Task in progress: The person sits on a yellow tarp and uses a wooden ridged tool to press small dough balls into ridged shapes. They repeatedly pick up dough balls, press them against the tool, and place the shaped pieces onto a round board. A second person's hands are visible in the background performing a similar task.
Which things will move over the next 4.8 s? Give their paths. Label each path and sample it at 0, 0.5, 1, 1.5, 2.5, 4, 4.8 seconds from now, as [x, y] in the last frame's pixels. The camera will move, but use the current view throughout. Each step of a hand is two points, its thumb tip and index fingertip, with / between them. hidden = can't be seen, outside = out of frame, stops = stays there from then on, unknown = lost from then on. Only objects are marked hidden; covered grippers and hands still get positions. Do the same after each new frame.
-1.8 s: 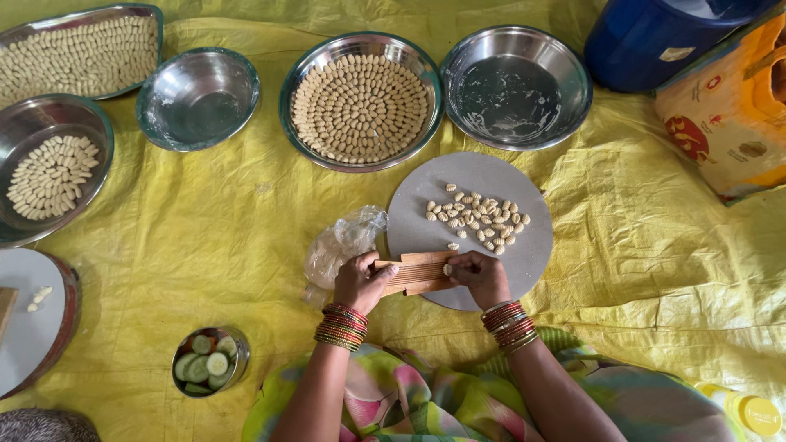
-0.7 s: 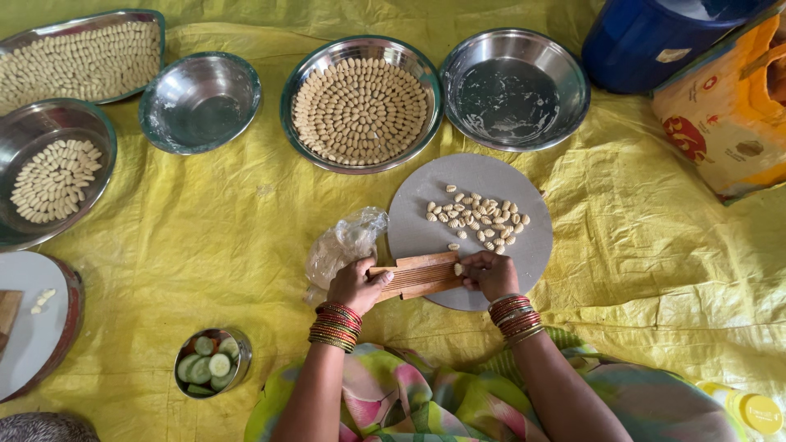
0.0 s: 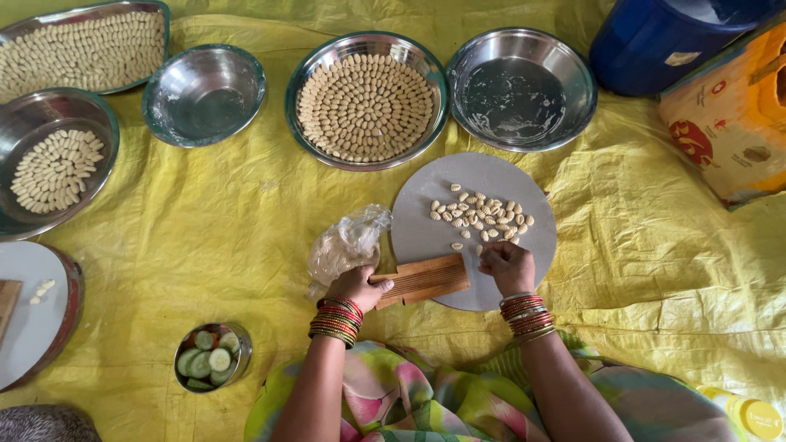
wooden ridged board: [425, 280] [434, 288] [452, 283] [452, 283] [452, 283] [442, 287] [435, 283]
lump of pale dough: hidden hidden [399, 293] [408, 299] [411, 303] hidden hidden
left hand: [392, 283]/[373, 275] [400, 290]/[377, 285] [403, 248]/[421, 261] [419, 266]/[425, 246] [428, 279]/[431, 261] [400, 274]/[387, 278] [422, 271]/[405, 266]
right hand: [485, 250]/[484, 249] [493, 248]/[486, 238] [414, 297]/[418, 265] [419, 292]/[416, 283] [425, 292]/[423, 282] [470, 251]/[470, 242] [458, 255]/[451, 257]

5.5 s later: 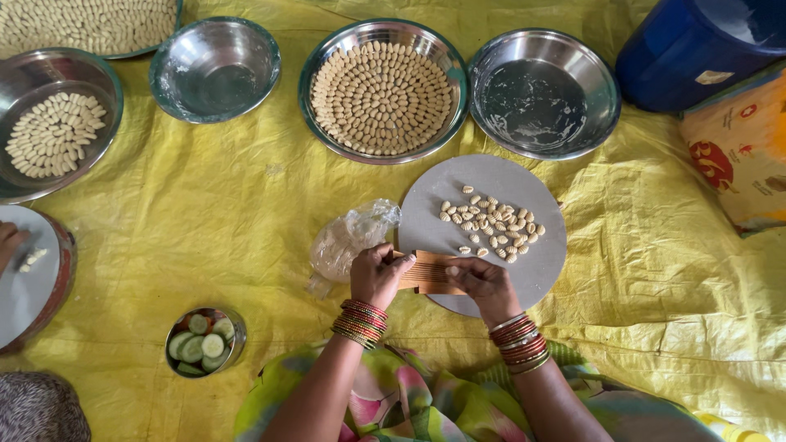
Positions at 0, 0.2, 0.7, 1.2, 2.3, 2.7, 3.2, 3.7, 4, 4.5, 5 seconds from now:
wooden ridged board: [429, 273] [429, 273] [433, 276] [436, 277] [438, 278] [438, 279] [434, 277] [447, 295] [448, 294] [459, 284] [459, 284]
small dough piece: [450, 270] [439, 277] [440, 278] [444, 278] [456, 279] [457, 280] [461, 279] [488, 262] [479, 261] [438, 276] [435, 276]
left hand: [411, 257]/[395, 268] [416, 259]/[405, 266] [422, 261]/[410, 275] [420, 262]/[413, 263] [420, 264]/[412, 267] [417, 264]/[408, 258] [407, 263]/[392, 266] [410, 289]/[386, 290] [405, 285]/[387, 286] [441, 281]/[438, 275] [432, 275]/[433, 271]
right hand: [456, 272]/[450, 264] [444, 277]/[440, 270] [445, 279]/[444, 272] [450, 280]/[449, 272] [467, 280]/[464, 273] [469, 281]/[466, 277] [470, 280]/[468, 277] [492, 266]/[489, 258] [487, 266]/[484, 258] [447, 282]/[445, 272] [451, 277]/[440, 269]

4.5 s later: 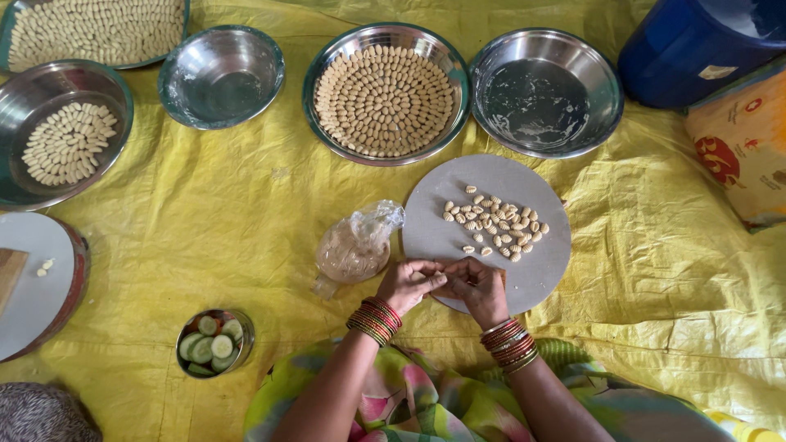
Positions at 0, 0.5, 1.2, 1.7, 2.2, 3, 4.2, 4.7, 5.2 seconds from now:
small dough piece: [441, 275] [437, 275] [438, 271] [445, 275] hidden hidden [472, 253] [468, 259] [458, 269]
left hand: [443, 280]/[441, 274] [435, 274]/[435, 270] [430, 261]/[428, 274] [416, 259]/[424, 255] [422, 251]/[445, 269] [443, 268]/[434, 291] [411, 265]/[418, 256] [412, 276]/[394, 254] [407, 269]/[390, 258]
right hand: [450, 281]/[448, 271] [453, 276]/[443, 268] [445, 280]/[442, 264] [442, 276]/[448, 249] [427, 299]/[426, 275] [448, 286]/[448, 279] [483, 258]/[479, 249] [468, 260]/[465, 259] [460, 268]/[452, 263]

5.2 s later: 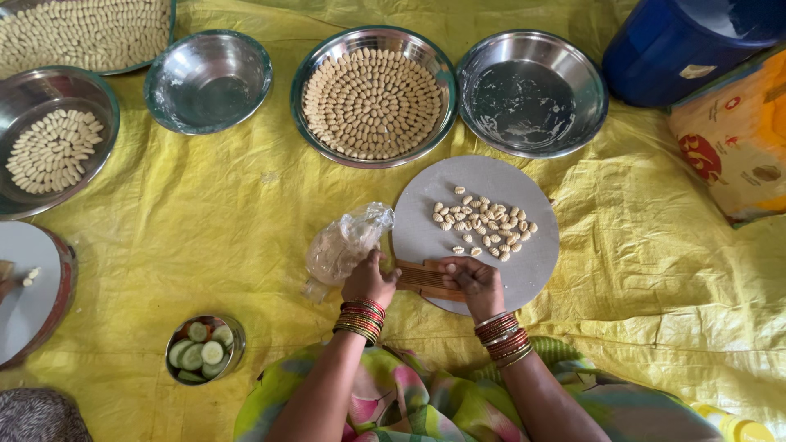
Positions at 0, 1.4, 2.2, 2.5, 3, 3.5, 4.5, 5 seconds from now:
wooden ridged board: [436, 280] [434, 284] [434, 284] [434, 284] [429, 283] [426, 277] [425, 267] [431, 273]
small dough piece: [450, 268] [427, 275] [444, 263] [450, 258] [447, 270] [440, 269] stops
left hand: [399, 269]/[382, 258] [426, 275]/[422, 278] [393, 264]/[391, 252] [386, 258]/[387, 266] [413, 272]/[390, 279] [412, 256]/[404, 271] stops
right hand: [451, 266]/[444, 262] [428, 286]/[428, 268] [445, 268]/[450, 258] [454, 264]/[451, 251] [449, 266]/[446, 266] [446, 269]/[441, 263] [440, 272]/[440, 266] [448, 275]/[446, 267]

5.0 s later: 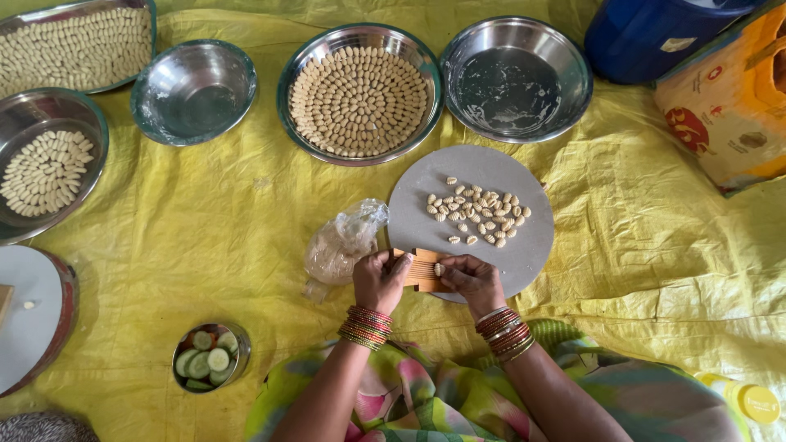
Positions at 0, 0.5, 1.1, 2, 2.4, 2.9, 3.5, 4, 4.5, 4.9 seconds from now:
small dough piece: [438, 269] [443, 270] [437, 272] [458, 250] hidden hidden hidden hidden hidden hidden
small dough piece: hidden hidden hidden hidden hidden hidden hidden [447, 255] [458, 248] [463, 251]
lump of pale dough: hidden hidden hidden hidden hidden [403, 287] [420, 290] [409, 290] [391, 283] hidden
left hand: [406, 254]/[404, 266] [409, 256]/[404, 272] [405, 254]/[399, 266] [398, 264]/[387, 275] [398, 281]/[380, 285] [394, 246]/[414, 244] [429, 269]/[434, 290] [425, 271]/[422, 287] [394, 249]/[404, 237] [397, 247]/[389, 267]
right hand: [447, 271]/[444, 264] [450, 269]/[450, 266] [436, 274]/[444, 265] [467, 254]/[461, 245] [483, 235]/[472, 225] [407, 300]/[405, 271] [438, 279]/[434, 273] [449, 259]/[446, 251] [465, 250]/[461, 249] [463, 252]/[460, 249]

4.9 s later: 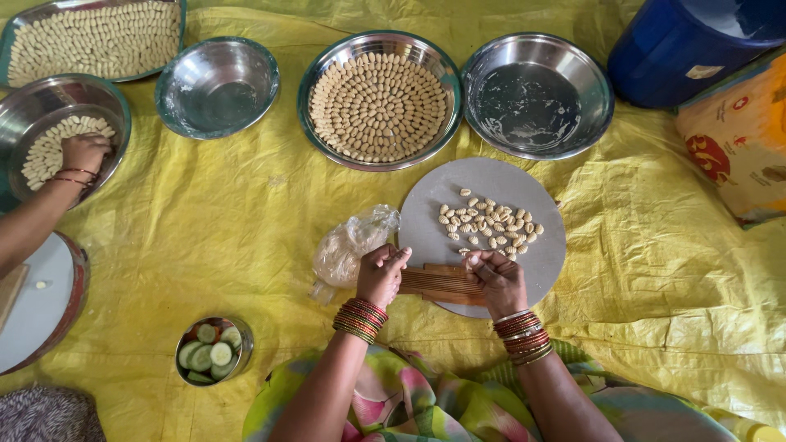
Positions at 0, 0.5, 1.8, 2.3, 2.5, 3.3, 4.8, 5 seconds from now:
wooden ridged board: [442, 284] [442, 284] [434, 264] [434, 264] [434, 266] [435, 270] stops
small dough piece: [473, 259] [468, 261] [445, 271] [442, 272] [442, 271] [449, 272] [463, 274] [466, 273]
left hand: [407, 250]/[398, 270] [410, 273]/[387, 255] [419, 261]/[414, 267] [422, 263]/[414, 259] [421, 263]/[411, 259] [418, 263]/[410, 262] [407, 260]/[395, 267] [401, 266]/[387, 274]
right hand: [473, 259]/[470, 257] [467, 260]/[462, 263] [448, 270]/[443, 262] [444, 273]/[442, 264] [445, 272]/[444, 264] [455, 272]/[453, 266] [474, 274]/[466, 270] [473, 263]/[467, 268]

